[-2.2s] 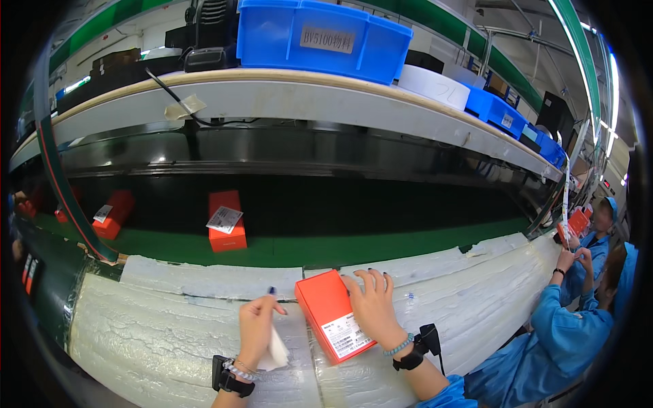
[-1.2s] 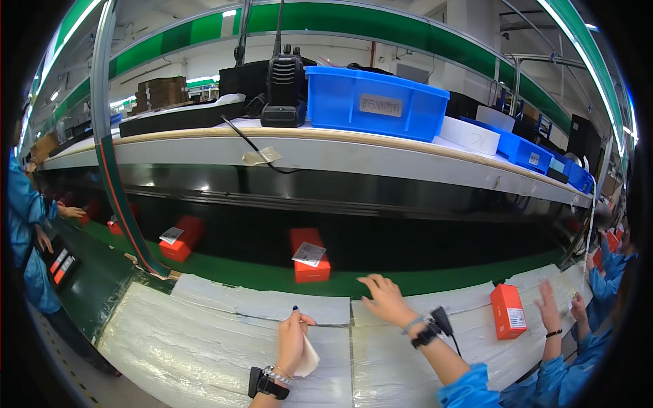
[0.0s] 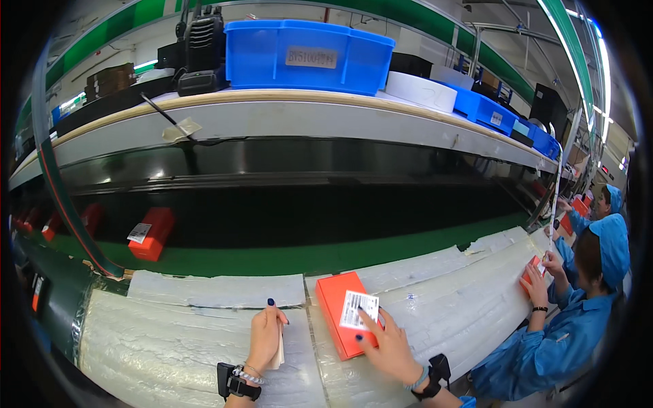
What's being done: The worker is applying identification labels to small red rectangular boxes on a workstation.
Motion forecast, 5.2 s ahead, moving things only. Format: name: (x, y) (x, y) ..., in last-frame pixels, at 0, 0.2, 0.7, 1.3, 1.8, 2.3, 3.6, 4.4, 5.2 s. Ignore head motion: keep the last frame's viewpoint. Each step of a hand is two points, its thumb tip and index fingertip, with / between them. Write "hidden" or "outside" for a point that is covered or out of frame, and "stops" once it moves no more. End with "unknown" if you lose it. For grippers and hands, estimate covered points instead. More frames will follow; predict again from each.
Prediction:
small red box: (152, 234) (152, 234) (152, 234) (152, 234) (152, 234) (152, 234) (152, 234) (249, 229) (337, 312)
white barcode label: (359, 310) (362, 287) (336, 330) (361, 307) (360, 331) (360, 333) (479, 278) hidden hidden
white barcode label: (140, 233) (140, 233) (140, 233) (140, 233) (140, 233) (140, 233) (140, 233) (236, 233) (340, 333)
bunch of white label backing papers: (278, 349) (283, 353) (300, 373) (284, 343) (302, 379) (305, 381) (295, 360) (299, 356) (301, 364)
left hand: (271, 303)/(285, 325) (285, 309)/(296, 326) (315, 328)/(316, 331) (274, 309)/(282, 319) (337, 344)/(331, 356) (341, 353)/(335, 358) (289, 312)/(305, 334) (290, 308)/(301, 334) (319, 326)/(320, 326)
right hand: (359, 340)/(365, 312) (369, 304)/(362, 284) (334, 329)/(322, 310) (369, 311)/(360, 296) (354, 322)/(341, 298) (355, 321)/(342, 300) (393, 294)/(387, 286) (240, 256)/(256, 238) (351, 351)/(350, 324)

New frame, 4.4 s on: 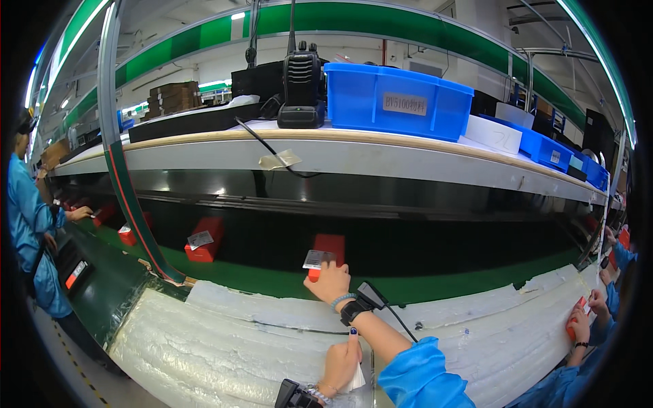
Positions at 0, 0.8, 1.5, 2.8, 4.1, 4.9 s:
small red box: (328, 256) (406, 339) (401, 340) (401, 340) (413, 339) (541, 314)
white barcode label: (319, 259) (428, 351) (436, 349) (446, 338) (459, 339) hidden
bunch of white label backing papers: (354, 378) (354, 386) (352, 389) (348, 395) (354, 378) (355, 381)
left hand: (356, 333)/(360, 359) (380, 352)/(380, 353) (381, 357)/(383, 356) (393, 375)/(388, 380) (350, 333)/(355, 362) (350, 334)/(353, 366)
right hand: (310, 279)/(328, 264) (406, 377)/(411, 353) (399, 351)/(385, 340) (411, 345)/(402, 325) (385, 358)/(381, 345) (385, 312)/(381, 295)

